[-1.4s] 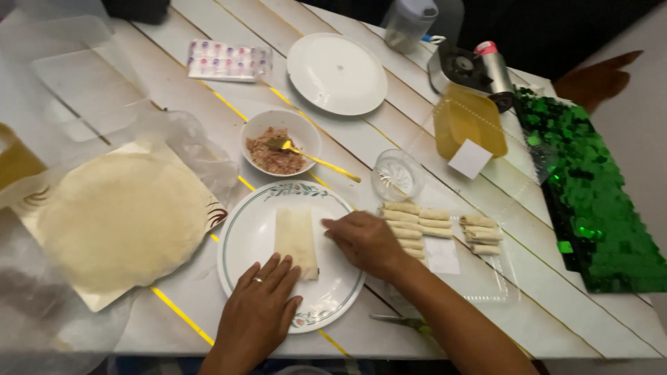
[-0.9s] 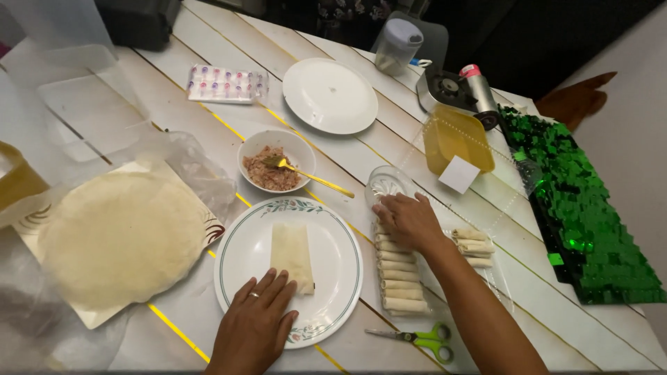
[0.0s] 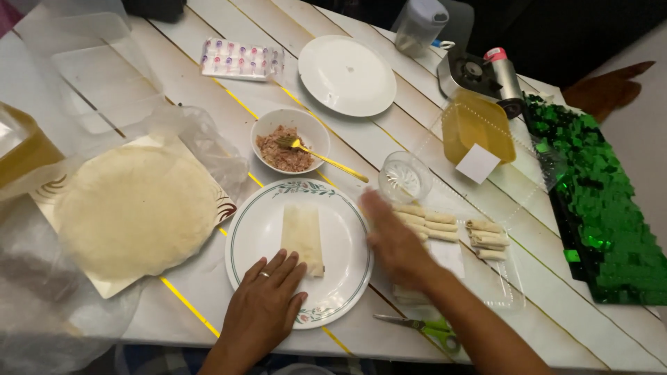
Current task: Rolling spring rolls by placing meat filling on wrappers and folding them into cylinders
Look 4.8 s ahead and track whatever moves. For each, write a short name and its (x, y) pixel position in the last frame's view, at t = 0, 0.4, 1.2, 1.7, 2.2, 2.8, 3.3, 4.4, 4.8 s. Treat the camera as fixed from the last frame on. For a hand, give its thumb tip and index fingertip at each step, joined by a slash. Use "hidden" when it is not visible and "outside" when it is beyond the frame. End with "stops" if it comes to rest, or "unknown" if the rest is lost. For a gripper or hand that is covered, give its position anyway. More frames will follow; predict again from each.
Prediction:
left hand: (302, 293)/(303, 265) (304, 295)/(305, 266) (305, 297)/(307, 266) (300, 299)/(303, 270) (303, 299)/(303, 269) (300, 299)/(301, 269) (300, 300)/(302, 269) (304, 294)/(304, 258) (304, 296)/(299, 246)
right hand: (368, 236)/(367, 198) (321, 259)/(316, 219) (303, 243)/(293, 207) (314, 255)/(307, 212) (292, 268)/(276, 234) (321, 266)/(315, 225) (302, 257)/(291, 220) (313, 282)/(311, 255) (305, 272)/(307, 270)

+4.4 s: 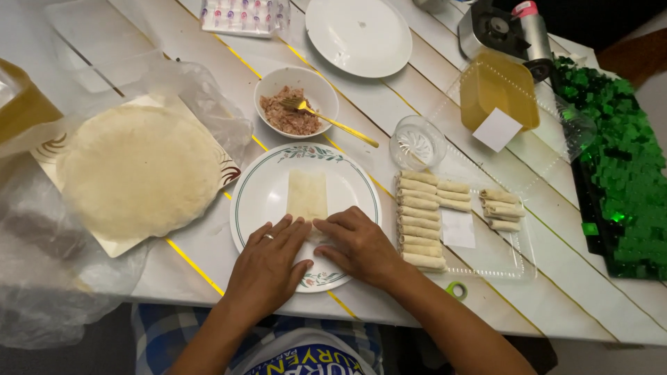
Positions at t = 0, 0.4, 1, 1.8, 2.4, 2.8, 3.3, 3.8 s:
left hand: (308, 261)/(308, 225) (308, 263)/(303, 213) (306, 263)/(303, 215) (302, 261)/(306, 219) (298, 236)/(297, 237) (302, 242)/(298, 233) (296, 228)/(299, 228) (293, 244)/(300, 226)
right hand: (317, 249)/(314, 222) (309, 239)/(310, 237) (297, 246)/(302, 237) (311, 243)/(310, 234) (315, 240)/(313, 233) (313, 238)/(311, 229) (316, 240)/(314, 226) (317, 235)/(317, 222)

